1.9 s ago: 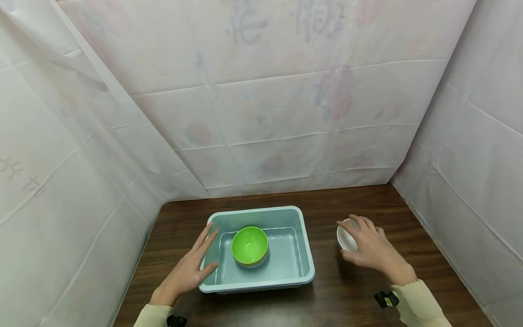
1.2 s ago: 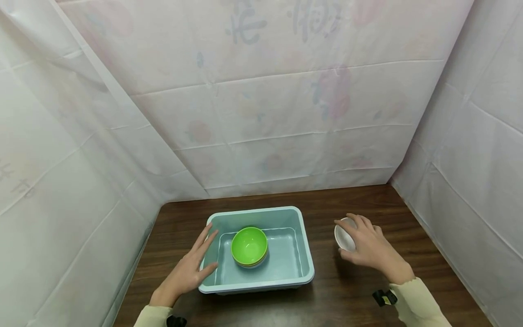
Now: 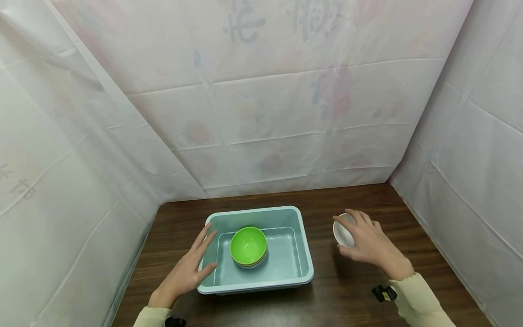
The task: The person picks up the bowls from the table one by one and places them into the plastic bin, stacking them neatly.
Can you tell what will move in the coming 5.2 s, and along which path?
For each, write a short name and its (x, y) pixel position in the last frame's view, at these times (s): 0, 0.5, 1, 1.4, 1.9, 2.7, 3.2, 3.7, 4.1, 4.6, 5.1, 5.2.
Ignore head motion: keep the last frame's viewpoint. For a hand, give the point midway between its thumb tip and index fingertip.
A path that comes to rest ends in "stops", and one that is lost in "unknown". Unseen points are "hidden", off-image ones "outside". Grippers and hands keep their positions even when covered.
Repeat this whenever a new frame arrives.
small white bowl: (348, 231) (348, 230) (347, 230) (346, 229) (344, 228) (342, 227) (339, 225) (336, 224) (334, 223) stops
right hand: (331, 232) (330, 232) (329, 231) (328, 230) (326, 230) (323, 228) (321, 227) (317, 225) (317, 225) (315, 224) stops

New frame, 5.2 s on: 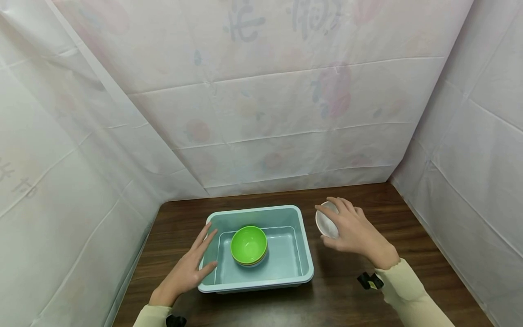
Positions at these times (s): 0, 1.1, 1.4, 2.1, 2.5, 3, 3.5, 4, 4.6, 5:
small white bowl: (331, 220) (326, 217) (322, 216) (314, 215) (309, 216) (305, 218) (300, 219) (297, 221) (293, 222) (290, 222)
right hand: (313, 221) (307, 220) (304, 218) (295, 218) (290, 220) (286, 222) (282, 225) (279, 226) (274, 227) (271, 228)

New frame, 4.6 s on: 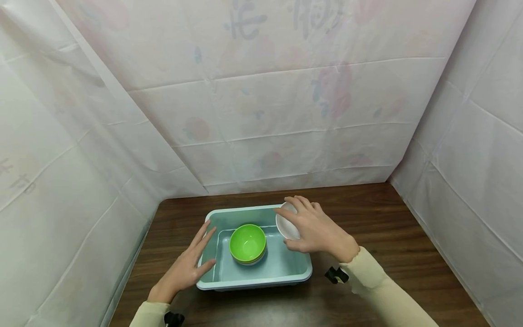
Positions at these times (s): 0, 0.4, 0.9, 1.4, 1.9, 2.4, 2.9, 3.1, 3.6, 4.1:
small white bowl: (292, 221) (289, 221) (286, 220) (283, 221) (279, 221) (271, 223) (264, 224) (262, 224) (259, 226) (255, 226)
right hand: (273, 226) (270, 226) (268, 226) (264, 226) (259, 227) (252, 230) (246, 231) (243, 232) (240, 234) (236, 235)

